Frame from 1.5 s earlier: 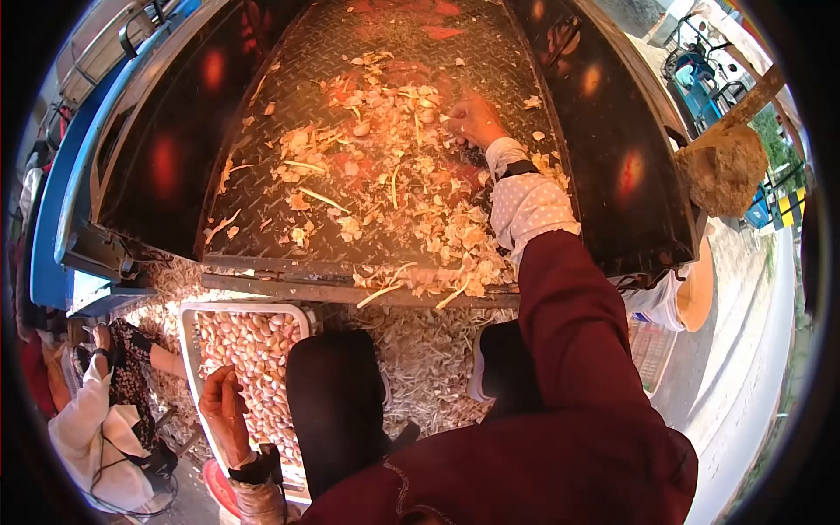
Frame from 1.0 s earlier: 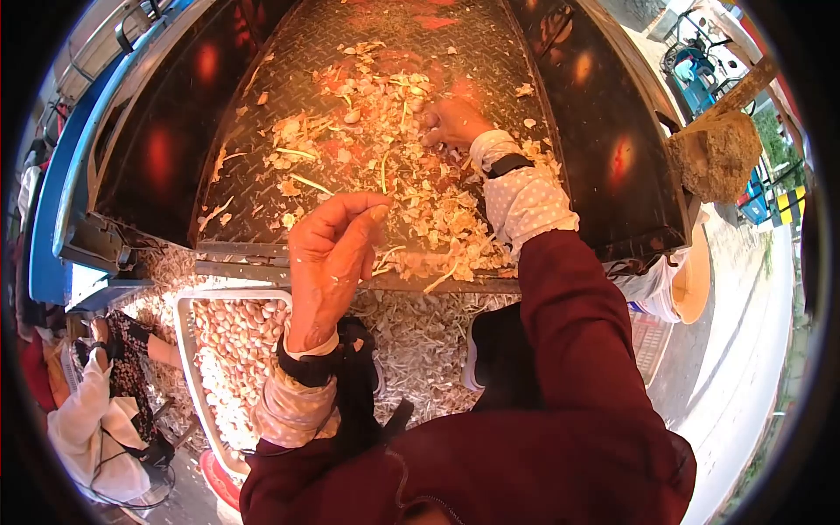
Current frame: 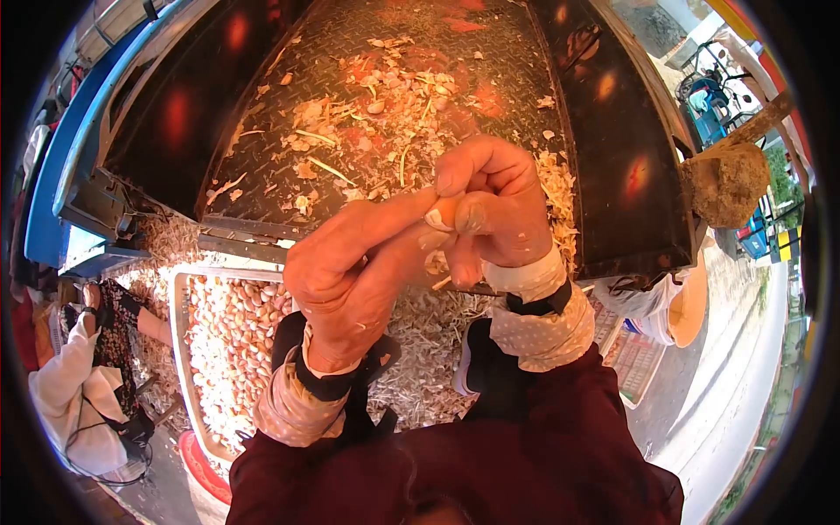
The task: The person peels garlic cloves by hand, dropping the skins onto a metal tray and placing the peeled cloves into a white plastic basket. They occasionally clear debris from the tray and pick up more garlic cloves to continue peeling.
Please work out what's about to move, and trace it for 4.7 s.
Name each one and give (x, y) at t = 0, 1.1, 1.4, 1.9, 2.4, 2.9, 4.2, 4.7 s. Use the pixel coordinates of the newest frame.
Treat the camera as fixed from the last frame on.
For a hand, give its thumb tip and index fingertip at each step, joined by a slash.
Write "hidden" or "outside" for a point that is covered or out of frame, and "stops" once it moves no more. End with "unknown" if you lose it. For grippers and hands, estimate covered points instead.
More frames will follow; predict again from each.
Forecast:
garlic clove: (444, 214) (373, 213) (368, 200) (369, 195) (366, 194) (374, 199) hidden hidden
left hand: (428, 241)/(424, 192) (365, 181)/(389, 191) (367, 175)/(382, 179) (356, 170)/(381, 175) (357, 169)/(380, 175) (362, 171)/(385, 178) (440, 220)/(447, 219) (395, 208)/(402, 201)
right hand: (455, 203)/(439, 184) (444, 112)/(449, 121) (441, 124)/(444, 127) (387, 115)/(391, 112) (412, 115)/(423, 115) (432, 84)/(432, 81) (369, 145)/(368, 148) (282, 200)/(284, 192)

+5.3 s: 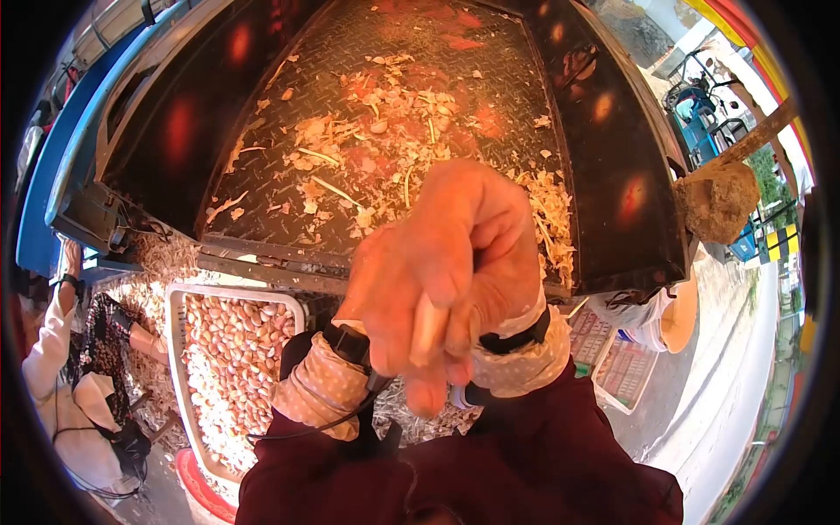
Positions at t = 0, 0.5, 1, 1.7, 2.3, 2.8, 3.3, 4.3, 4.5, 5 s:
garlic clove: (428, 328) (406, 267) (396, 238) (378, 249) hidden hidden hidden hidden hidden hidden
garlic clove: hidden hidden hidden hidden (403, 198) (411, 217) (409, 218) hidden hidden (332, 287)
left hand: (400, 225)/(412, 227) (401, 223)/(412, 224) (367, 213)/(405, 210) (374, 202)/(397, 205) (387, 204)/(398, 190) (405, 214)/(414, 205) (396, 216)/(409, 211) (521, 482)/(555, 477) (557, 460)/(581, 427) (293, 303)/(305, 282)
right hand: (464, 336)/(430, 275) outside (409, 270)/(395, 240) (434, 134)/(437, 136) (408, 208)/(395, 200) (422, 224)/(404, 207) (418, 228)/(407, 213) (586, 431)/(578, 423) (564, 420)/(563, 412) (325, 307)/(319, 304)

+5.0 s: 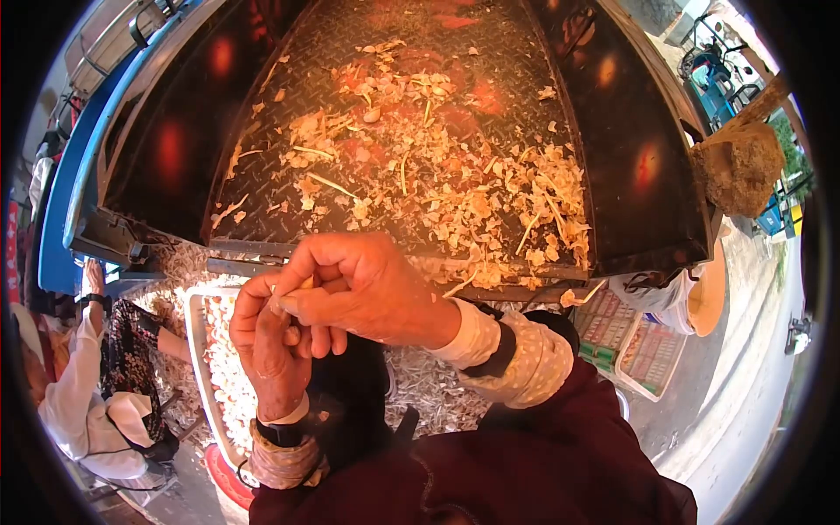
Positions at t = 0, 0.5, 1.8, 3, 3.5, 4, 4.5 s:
garlic clove: (362, 155) hidden (372, 149) (344, 155) (377, 189) (362, 206) (346, 224)
left hand: (270, 302)/(284, 281) (239, 370)/(245, 362) (369, 179)/(370, 170) (329, 187)/(331, 169) (331, 199)/(324, 169) (359, 201)/(368, 189) (331, 184)/(374, 186)
right hand: (288, 307)/(285, 303) (353, 164)/(347, 146) (385, 152)/(381, 150) (343, 148)/(336, 145) (372, 169)/(363, 160) outside (339, 223)/(338, 210)

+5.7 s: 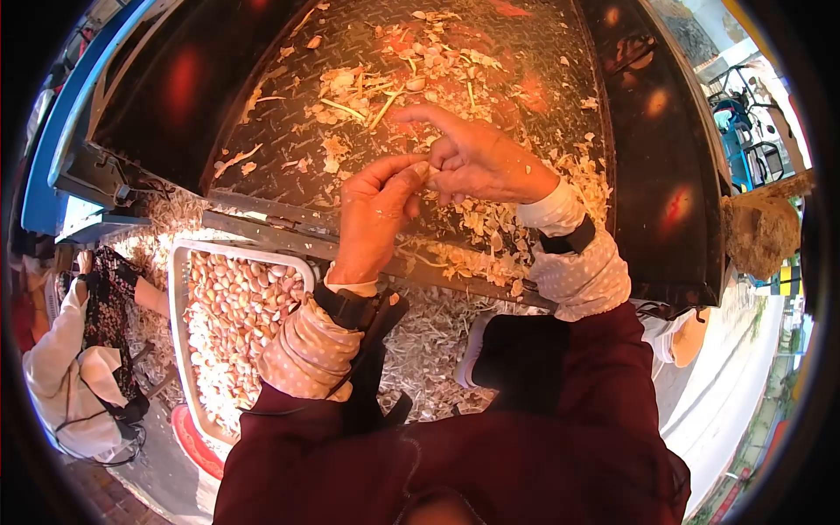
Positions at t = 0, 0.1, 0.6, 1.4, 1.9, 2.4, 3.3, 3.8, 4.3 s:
garlic clove: (430, 173) (431, 177) (409, 179) (395, 187) hidden hidden hidden hidden hidden
garlic clove: hidden hidden hidden hidden (595, 492) (450, 271) (397, 196) stops
left hand: (417, 168)/(424, 161) (423, 171)/(426, 167) (380, 151)/(403, 161) (393, 168)/(412, 166) (397, 172)/(413, 172) (396, 174)/(414, 173) (391, 165)/(412, 171) (395, 163)/(413, 168) (399, 163)/(416, 169)
right hand: (437, 180)/(408, 124) (439, 183)/(412, 123) (412, 182)/(410, 154) (472, 67)/(472, 60) (640, 442)/(623, 430) outside (443, 40)/(429, 26) (411, 29)/(412, 23) (389, 39)/(390, 34)

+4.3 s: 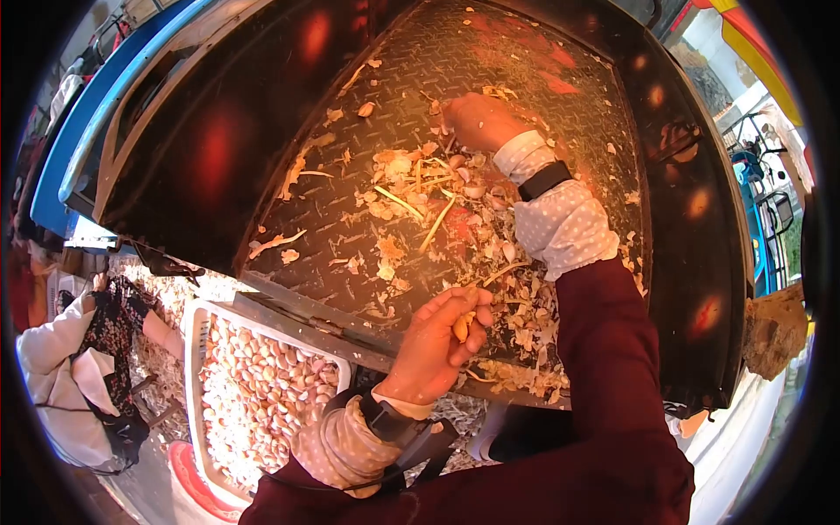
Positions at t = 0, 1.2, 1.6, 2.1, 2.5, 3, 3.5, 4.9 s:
garlic clove: hidden (499, 330) (498, 345) (496, 329) (451, 338) hidden hidden hidden
left hand: (469, 293)/(486, 300) (498, 328)/(505, 315) (494, 343)/(507, 335) (477, 324)/(486, 312) (451, 314)/(464, 315) (259, 408)/(264, 398) (350, 428)/(345, 396) (476, 431)/(485, 421)
right hand: (451, 122)/(451, 115) (508, 336)/(506, 330) (516, 350)/(509, 339) (523, 319)/(515, 306) (511, 336)/(506, 327) (551, 281)/(551, 271) (518, 289)/(523, 279) (522, 358)/(518, 364)

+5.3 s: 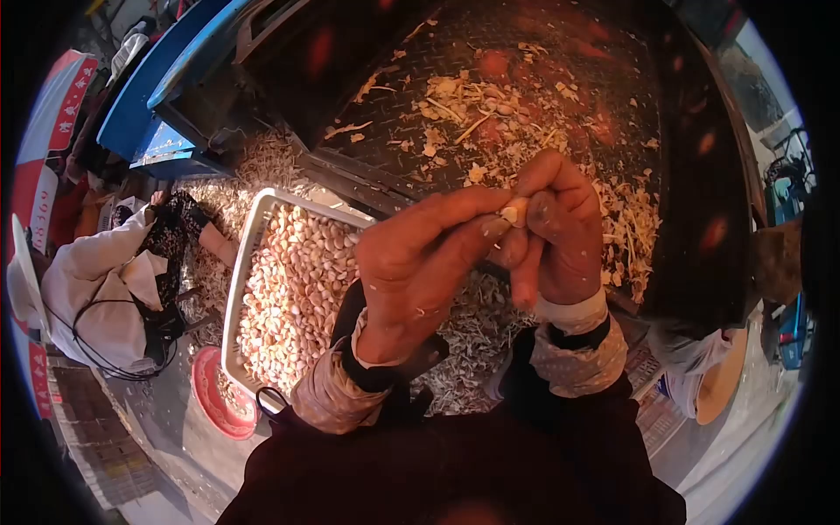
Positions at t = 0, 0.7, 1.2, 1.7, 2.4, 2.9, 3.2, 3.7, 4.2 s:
garlic clove: hidden hidden hidden hidden (533, 115) (497, 157) (497, 165) hidden hidden
left hand: (489, 232)/(498, 199) (508, 511)/outside (218, 268)/(225, 251) (507, 192)/(521, 191) (503, 167)/(503, 155) (497, 156)/(499, 150) (482, 155)/(489, 158) (474, 166)/(482, 165) (480, 170)/(489, 168)
right hand: (534, 201)/(518, 190) outside (312, 286)/(305, 250) (525, 112)/(530, 107) (535, 109)/(530, 106) (504, 142)/(498, 142) (510, 155)/(506, 151) (543, 97)/(542, 100) (523, 107)/(521, 111)

